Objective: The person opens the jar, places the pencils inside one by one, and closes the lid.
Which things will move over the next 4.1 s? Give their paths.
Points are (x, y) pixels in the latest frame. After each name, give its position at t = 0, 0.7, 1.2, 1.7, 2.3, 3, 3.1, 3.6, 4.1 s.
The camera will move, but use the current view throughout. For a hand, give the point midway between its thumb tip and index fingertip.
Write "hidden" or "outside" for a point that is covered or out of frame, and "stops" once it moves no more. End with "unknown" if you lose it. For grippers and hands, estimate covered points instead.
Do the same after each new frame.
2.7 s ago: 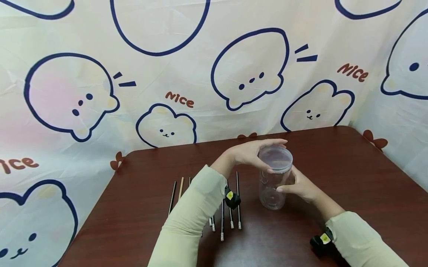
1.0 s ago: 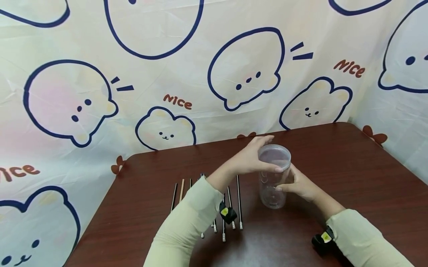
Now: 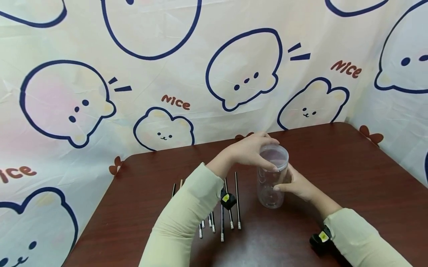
clear round plastic lid: (273, 156) (272, 157) (273, 154) (267, 153) (256, 178) (263, 222) (264, 225) (268, 239) (267, 246)
left hand: (274, 157) (267, 153) (268, 155) (262, 153) (252, 178) (261, 221) (263, 224) (265, 236) (264, 242)

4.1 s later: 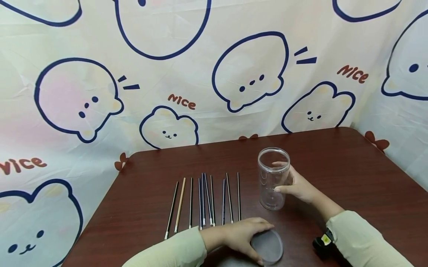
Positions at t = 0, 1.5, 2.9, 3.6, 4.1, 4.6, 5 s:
left hand: (265, 242) (254, 227) (203, 199) (183, 193) (172, 192) (169, 195) (170, 196)

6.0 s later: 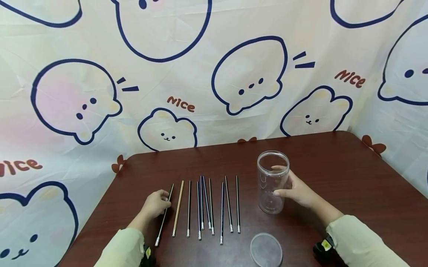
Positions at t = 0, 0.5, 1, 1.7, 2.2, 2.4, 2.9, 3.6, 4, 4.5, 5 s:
black pencil with white eraser: (165, 214) (178, 199) (194, 188) (226, 163) (244, 138) (249, 130) (257, 129) (266, 150) (267, 151) (268, 155) (271, 167)
left hand: (165, 199) (176, 182) (194, 168) (223, 145) (237, 121) (241, 114) (249, 115) (259, 133) (262, 135) (259, 129) (265, 136)

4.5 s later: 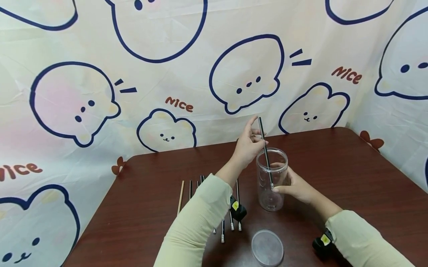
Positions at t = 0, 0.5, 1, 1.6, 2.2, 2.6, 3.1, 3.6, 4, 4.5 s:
black pencil with white eraser: (266, 154) (269, 165) (267, 173) (271, 178) stops
left hand: (257, 127) (262, 134) (262, 143) (274, 148) (271, 150) (266, 146) (233, 157) (207, 168) (187, 178) (178, 191)

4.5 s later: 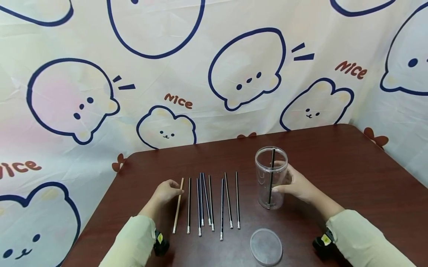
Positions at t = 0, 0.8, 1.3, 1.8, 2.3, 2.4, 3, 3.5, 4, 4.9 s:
yellow pencil with white eraser: (179, 205) (179, 205) (175, 204) (184, 184) (201, 161) (203, 156) (225, 135) (245, 122) (260, 137) (267, 149)
left hand: (177, 189) (176, 192) (174, 190) (182, 169) (200, 146) (203, 141) (224, 115) (240, 103) (257, 119) (269, 128)

